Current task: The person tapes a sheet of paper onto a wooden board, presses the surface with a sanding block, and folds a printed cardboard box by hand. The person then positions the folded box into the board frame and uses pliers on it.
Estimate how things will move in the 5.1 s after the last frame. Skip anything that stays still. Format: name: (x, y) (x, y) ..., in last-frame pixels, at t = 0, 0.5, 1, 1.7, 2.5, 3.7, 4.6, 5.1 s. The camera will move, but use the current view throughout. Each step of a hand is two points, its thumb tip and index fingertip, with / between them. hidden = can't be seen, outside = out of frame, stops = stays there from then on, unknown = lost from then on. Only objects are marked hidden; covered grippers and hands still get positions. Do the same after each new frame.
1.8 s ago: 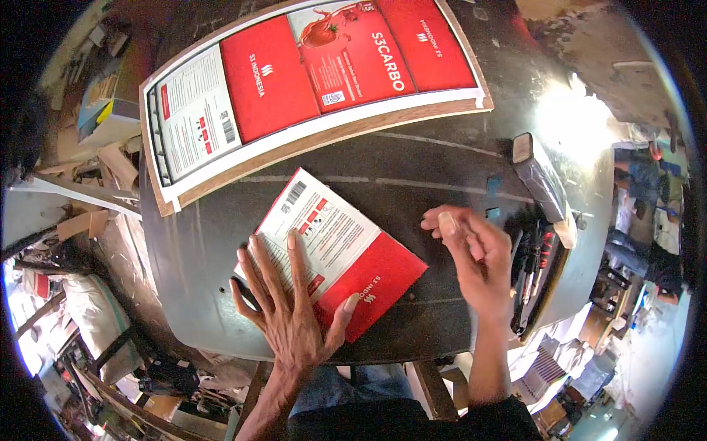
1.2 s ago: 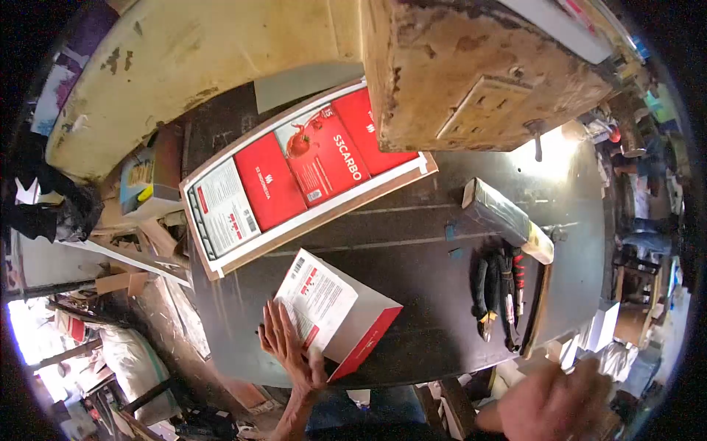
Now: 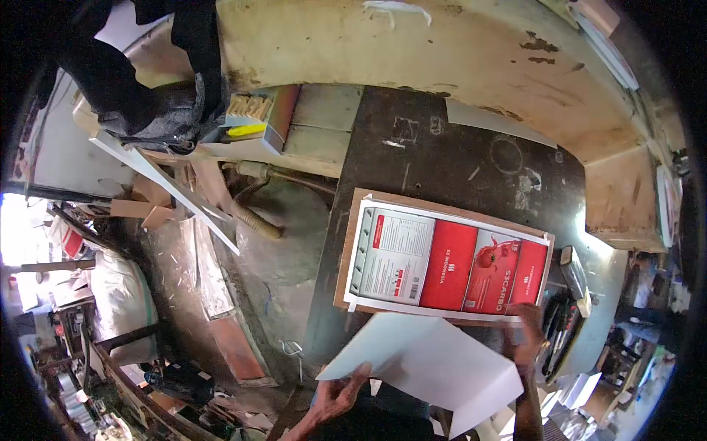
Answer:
red and white printed carton sheet: (429, 362) (419, 295) (442, 297) (433, 314) (457, 345) (462, 325) (483, 326) (487, 313)
left hand: (364, 370)/(364, 362) (326, 309)/(332, 299) (308, 293)/(307, 279) (297, 316)/(285, 301) (360, 369)/(353, 341) (447, 351)/(444, 317) (429, 324)/(422, 297) (455, 349)/(442, 317)
right hand: (500, 325)/(505, 309) (520, 328)/(518, 317) (523, 327)/(525, 314) (516, 338)/(514, 330) (523, 354)/(528, 344) (471, 341)/(489, 313) (506, 342)/(537, 303) (514, 335)/(547, 302)

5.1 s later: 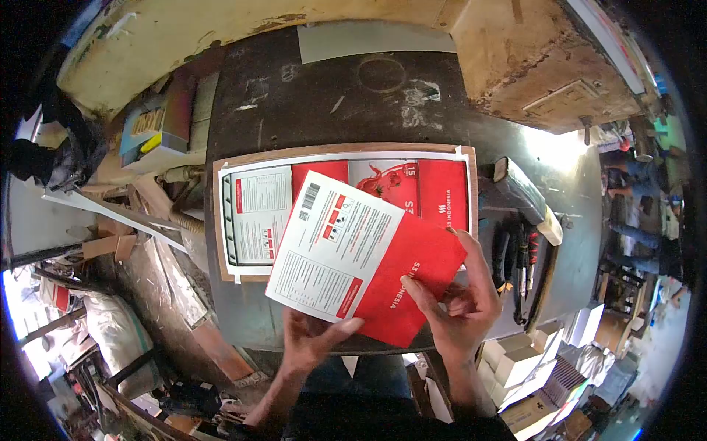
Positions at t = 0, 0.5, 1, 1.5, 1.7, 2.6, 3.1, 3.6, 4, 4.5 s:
red and white printed carton sheet: (365, 259) (366, 225) (376, 229) (386, 229) (388, 229) (237, 232) (221, 213) (343, 182) (299, 159) (299, 159)
wooden die board with printed sheet: (345, 204) (345, 204) (345, 204) (345, 204) (345, 204) (321, 209) stops
left hand: (337, 310)/(316, 272) (335, 285)/(307, 239) (322, 296)/(333, 267) (310, 303)/(333, 277) (305, 303)/(335, 275) (245, 281)/(219, 257) (200, 250)/(191, 238) (348, 233)/(305, 200) (410, 278)/(407, 259) (425, 295)/(415, 250)
right hand: (411, 283)/(458, 230) (430, 273)/(464, 219) (429, 294)/(470, 239) (432, 312)/(484, 255) (433, 311)/(482, 252) (437, 309)/(450, 285) (512, 256)/(529, 243) (465, 244)/(466, 228) (461, 242)/(460, 229) (456, 235)/(457, 227)

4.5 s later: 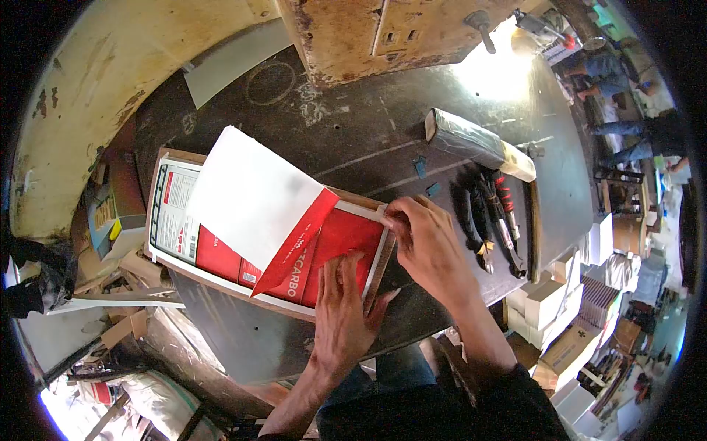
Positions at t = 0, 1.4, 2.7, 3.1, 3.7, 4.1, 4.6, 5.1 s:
black and yellow pliers: (474, 226) (472, 223) (425, 177) (428, 163) (413, 168) (429, 160) (429, 169) (448, 157)
left hand: (389, 292)/(358, 251) (330, 271)/(317, 255) (365, 274)/(294, 245) (365, 272)/(303, 247) (362, 273)/(300, 242) (364, 271)/(298, 240) (366, 271)/(304, 244) (366, 269)/(306, 242)
right hand: (398, 219)/(396, 211) (460, 220)/(473, 208) (448, 152)/(447, 142) (470, 151)/(404, 94) (434, 136)/(427, 128) (478, 146)/(416, 86) (450, 144)/(449, 132) (469, 158)/(431, 99)

